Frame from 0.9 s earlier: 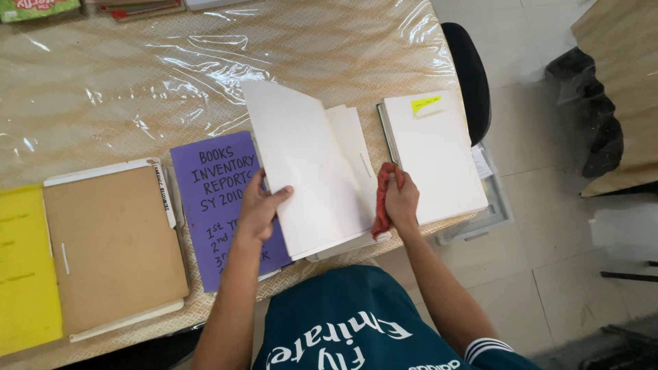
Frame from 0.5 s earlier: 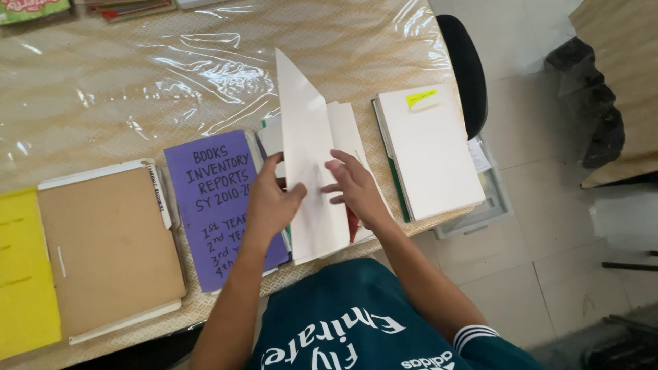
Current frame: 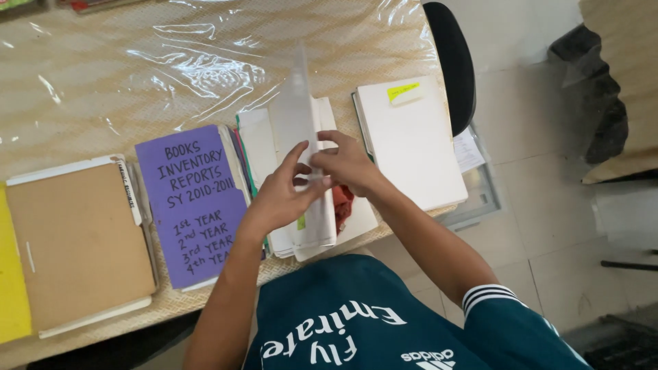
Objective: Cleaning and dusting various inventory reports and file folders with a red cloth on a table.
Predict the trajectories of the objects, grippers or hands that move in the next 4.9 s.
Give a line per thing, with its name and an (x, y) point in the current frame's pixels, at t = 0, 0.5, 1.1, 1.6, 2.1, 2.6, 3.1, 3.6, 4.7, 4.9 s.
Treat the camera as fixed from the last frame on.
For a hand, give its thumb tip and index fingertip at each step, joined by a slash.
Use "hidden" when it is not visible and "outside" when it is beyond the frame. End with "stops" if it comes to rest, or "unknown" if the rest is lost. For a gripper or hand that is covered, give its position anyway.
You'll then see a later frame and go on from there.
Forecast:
red cloth: (342, 206) (342, 206) (342, 206) (342, 206) (342, 206) (299, 184) (368, 159) (421, 156) (456, 170) (418, 175)
white folder with green sticky note: (306, 159) (342, 142) (406, 151) (422, 146) (413, 149) (415, 138) (415, 138) (394, 122) (399, 145) (395, 145)
left hand: (330, 183)/(304, 143) (293, 181)/(270, 178) (363, 191)/(342, 171) (382, 182)/(365, 163) (374, 187)/(362, 169) (275, 201)/(265, 182) (320, 190)/(325, 173) (384, 205)/(376, 170) (360, 188)/(351, 158) (373, 205)/(358, 169)
right hand: (313, 157)/(318, 137) (386, 147)/(363, 123) (440, 163)/(429, 140) (446, 158)/(448, 134) (438, 156)/(449, 131) (290, 230)/(272, 194) (362, 177)/(375, 153) (403, 178)/(414, 154) (439, 186)/(450, 174) (411, 199)/(412, 172)

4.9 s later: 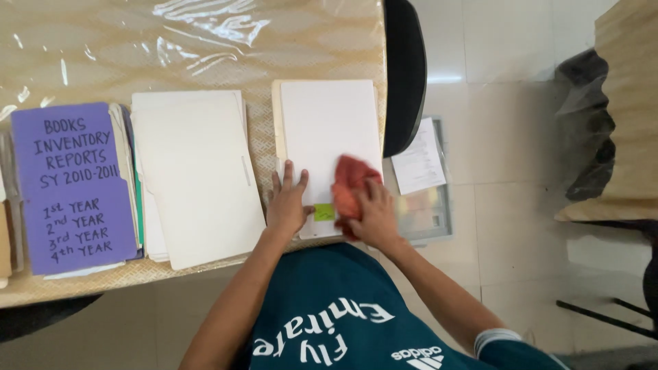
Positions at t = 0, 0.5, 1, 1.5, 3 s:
red cloth: (353, 190) (346, 210) (308, 132) (289, 182) (241, 116)
left hand: (314, 211)/(306, 170) (312, 211)/(304, 171) (309, 214)/(303, 176) (269, 157)/(267, 145) (244, 212)/(239, 175)
right hand: (355, 211)/(359, 183) (352, 222)/(354, 195) (316, 150)/(309, 124) (291, 172)/(289, 160) (243, 141)/(231, 106)

